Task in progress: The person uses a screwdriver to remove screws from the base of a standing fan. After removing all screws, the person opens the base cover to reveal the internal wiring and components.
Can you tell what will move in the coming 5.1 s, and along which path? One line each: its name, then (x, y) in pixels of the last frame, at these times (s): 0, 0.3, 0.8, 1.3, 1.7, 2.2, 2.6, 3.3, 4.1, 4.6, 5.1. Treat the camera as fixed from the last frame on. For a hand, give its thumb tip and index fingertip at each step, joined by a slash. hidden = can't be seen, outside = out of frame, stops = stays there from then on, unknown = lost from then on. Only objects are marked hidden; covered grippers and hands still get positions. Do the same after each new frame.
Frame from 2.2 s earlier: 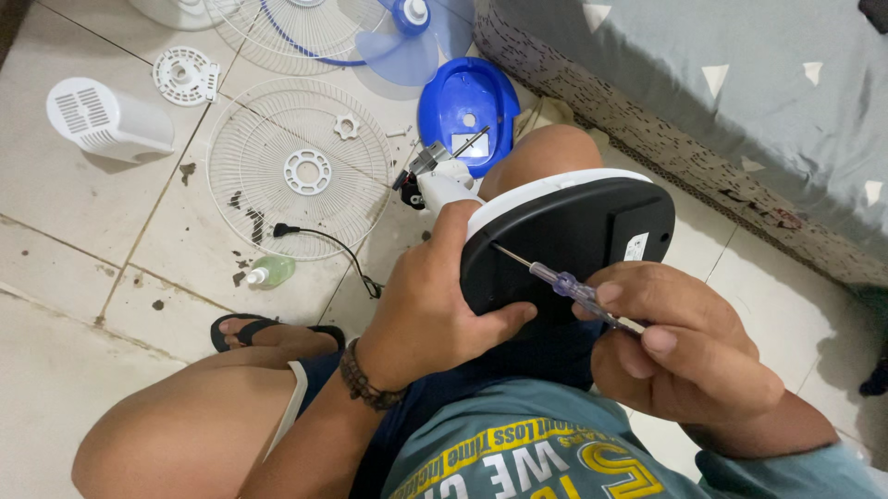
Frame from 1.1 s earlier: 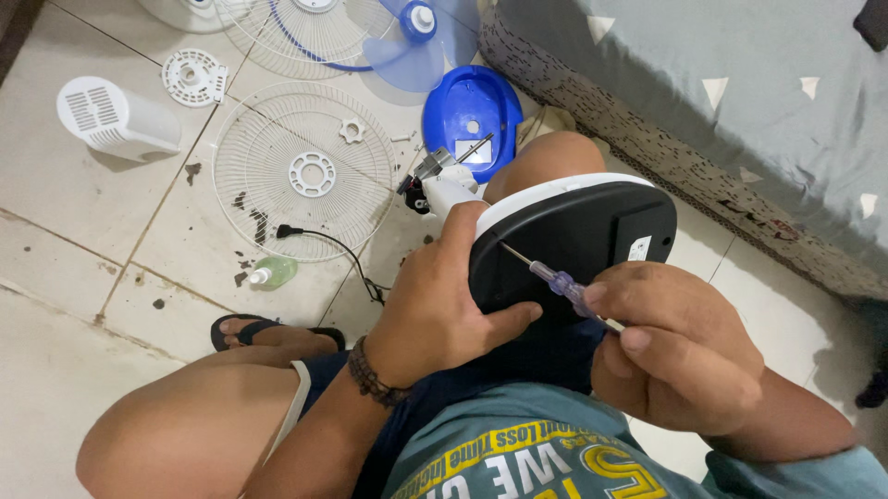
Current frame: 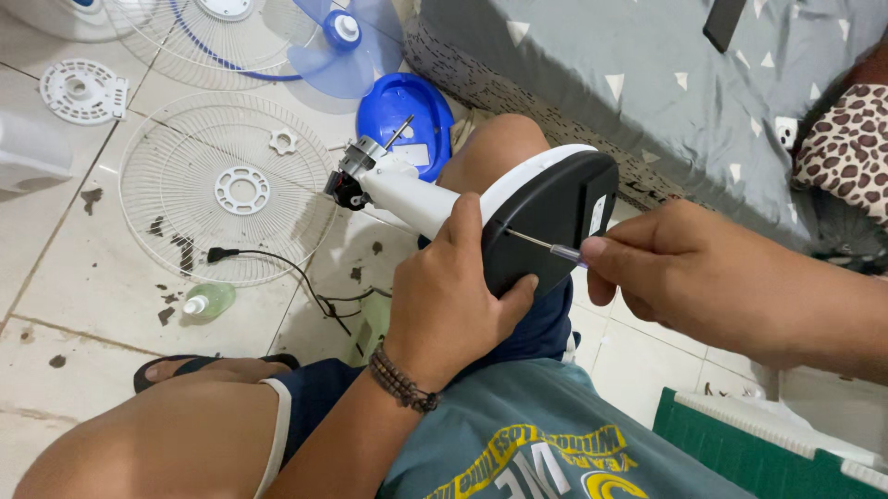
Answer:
clear purple screwdriver: (577, 256) (568, 259) (565, 258) (566, 256) (561, 253) (569, 254) (562, 247) (568, 248) (567, 254) (567, 252) (590, 269)
right hand: (580, 247)/(612, 307) (607, 297)/(648, 294) (646, 284)/(644, 240) (628, 307)/(626, 276) (621, 273)/(612, 227) (596, 290)/(637, 286) (612, 257)/(598, 227) (596, 281)/(619, 249) (599, 296)/(628, 261) (624, 308)/(593, 256) (612, 317)/(641, 288)

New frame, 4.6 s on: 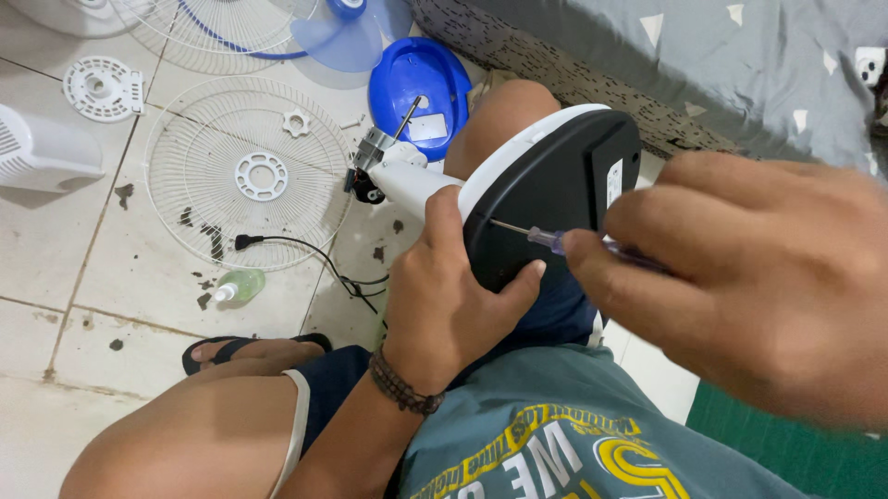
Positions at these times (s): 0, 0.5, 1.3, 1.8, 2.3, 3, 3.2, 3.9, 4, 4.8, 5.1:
white fan body with black oval base: (544, 187) (555, 185) (546, 183) (541, 180) (534, 177) (531, 181) (529, 183) (523, 183) (524, 183) (521, 190) (520, 192)
clear purple screwdriver: (562, 244) (592, 259) (578, 235) (559, 230) (560, 240) (561, 236) (556, 233) (557, 216) (553, 215) (538, 224) (534, 238)
left hand: (537, 264)/(459, 185) (548, 263)/(473, 190) (541, 260)/(463, 185) (535, 261)/(451, 187) (534, 257)/(450, 186) (528, 258)/(442, 182) (527, 260)/(441, 184) (519, 259)/(436, 187) (519, 258)/(435, 191) stops
right hand: (627, 305)/(589, 249) (617, 311)/(650, 279) (599, 296)/(610, 221) (624, 271)/(611, 233) (613, 306)/(579, 262) (598, 281)/(610, 244) (652, 301)/(586, 249) (610, 258)/(603, 213) (651, 261)/(600, 220) (591, 278)/(581, 232) (620, 310)/(551, 257)

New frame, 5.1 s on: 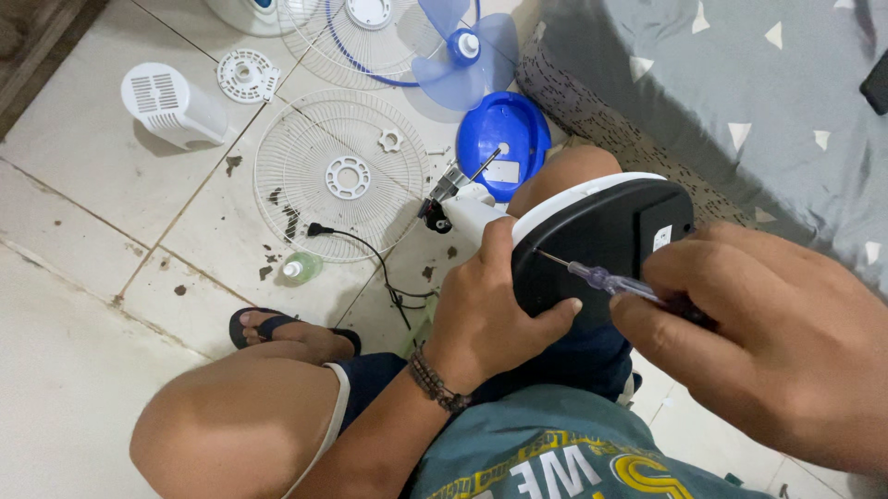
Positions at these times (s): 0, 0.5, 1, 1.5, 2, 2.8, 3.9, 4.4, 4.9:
clear purple screwdriver: (610, 283) (615, 280) (612, 268) (615, 290) (616, 291) (629, 299) (737, 276) (685, 278) hidden
left hand: (575, 302)/(516, 225) (577, 304)/(520, 224) (580, 305)/(523, 226) (579, 308)/(524, 230) (578, 308)/(522, 229) (576, 312)/(524, 234) (577, 313)/(521, 229) (575, 307)/(519, 229) (564, 290)/(527, 207)
right hand: (674, 366)/(625, 302) (639, 348)/(655, 300) (635, 343)/(627, 254) (666, 368)/(635, 315) (640, 354)/(655, 313) (656, 345)/(731, 339) (829, 264)/(824, 228) (628, 260)/(636, 236) (661, 259)/(663, 231)

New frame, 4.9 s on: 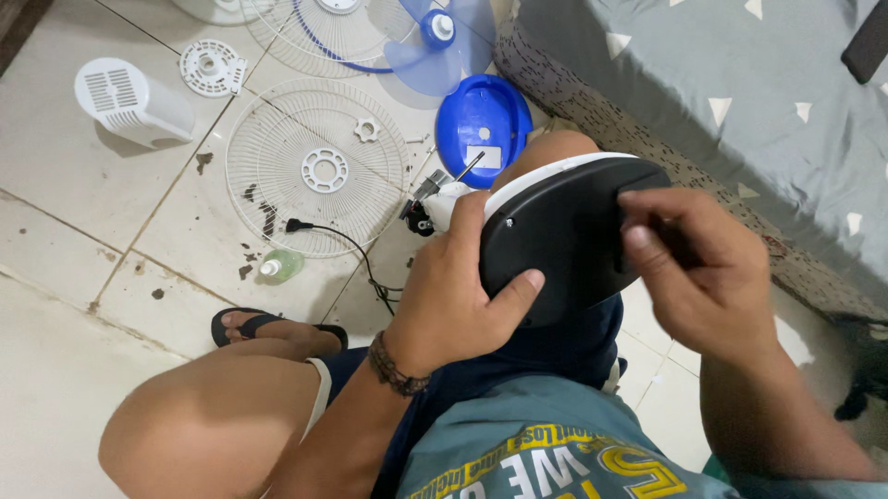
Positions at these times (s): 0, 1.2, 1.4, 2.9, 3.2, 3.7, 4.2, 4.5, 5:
white fan body with black oval base: (569, 233) (570, 229) (570, 229) (568, 230) (570, 230) (561, 222) stops
clear purple screwdriver: hidden (575, 336) (580, 345) (600, 359) (594, 363) (605, 349) (583, 347) (572, 355) (580, 347)
left hand: (536, 272)/(495, 189) (535, 285)/(492, 185) (534, 282)/(493, 192) (535, 260)/(489, 191) (541, 260)/(489, 188) (550, 262)/(484, 197) (547, 265)/(482, 204) (542, 259)/(483, 201) (544, 256)/(479, 195)
right hand: (633, 235)/(632, 207) (621, 368)/(674, 381) (625, 395)/(654, 397) (633, 405)/(637, 363) (614, 410)/(619, 367) (620, 347)/(654, 400) (588, 364)/(641, 398) (634, 402)/(641, 395) (622, 393)/(643, 380)

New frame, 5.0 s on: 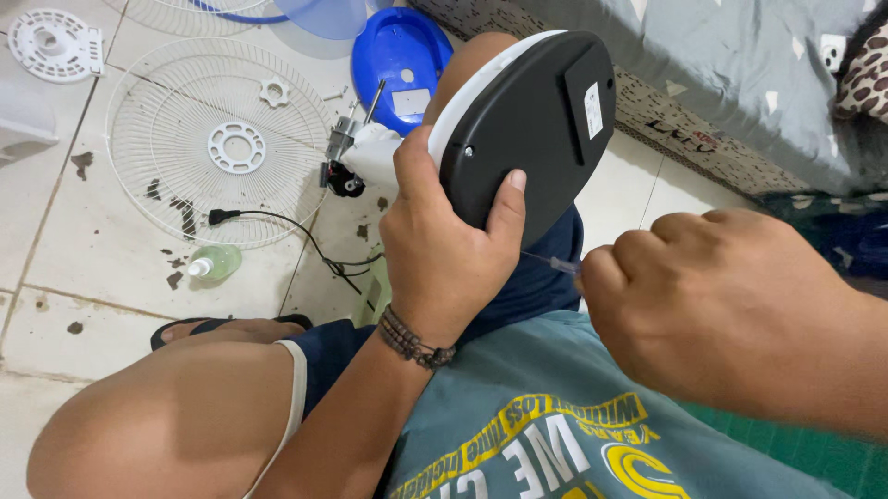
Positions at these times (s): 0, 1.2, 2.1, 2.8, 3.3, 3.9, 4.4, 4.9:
left hand: (516, 178)/(428, 122) (510, 180)/(429, 127) (507, 180)/(424, 124) (505, 177)/(424, 126) (503, 177)/(421, 127) (503, 178)/(422, 127) (502, 176)/(420, 133) (496, 181)/(415, 130)
right hand: (624, 305)/(643, 286) (598, 319)/(596, 263) (591, 314)/(617, 263) (650, 299)/(621, 262) (624, 293)/(597, 268) (619, 308)/(629, 265) (614, 339)/(601, 307) (608, 314)/(650, 279)

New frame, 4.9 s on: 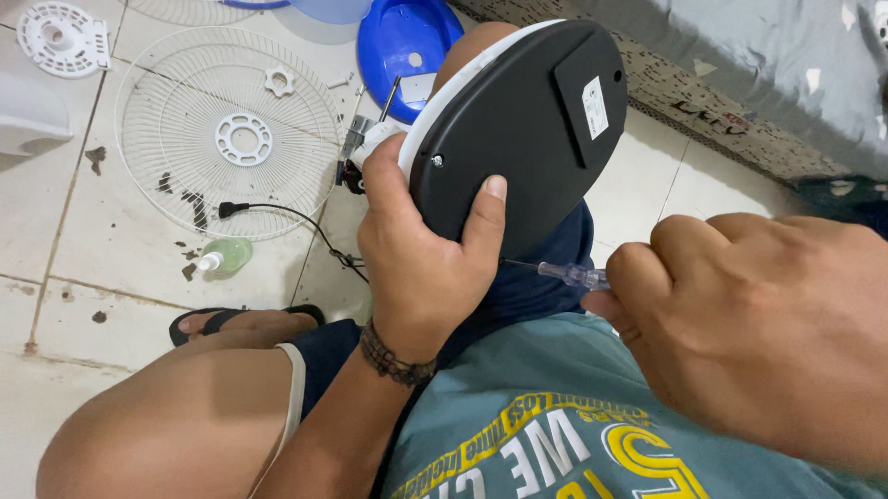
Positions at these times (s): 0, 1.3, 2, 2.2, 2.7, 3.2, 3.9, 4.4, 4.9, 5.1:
clear purple screwdriver: (580, 276) (583, 294) (575, 289) (575, 287) (570, 281) (565, 283) (580, 288) (581, 278) (570, 279) (574, 287)
right hand: (609, 324)/(656, 288) (609, 346)/(654, 302) (660, 362)/(617, 312) (646, 375)/(621, 318) (606, 341)/(635, 293) (654, 346)/(605, 301) (633, 349)/(612, 322) (613, 326)/(661, 289) (662, 343)/(621, 295) (635, 348)/(614, 318)

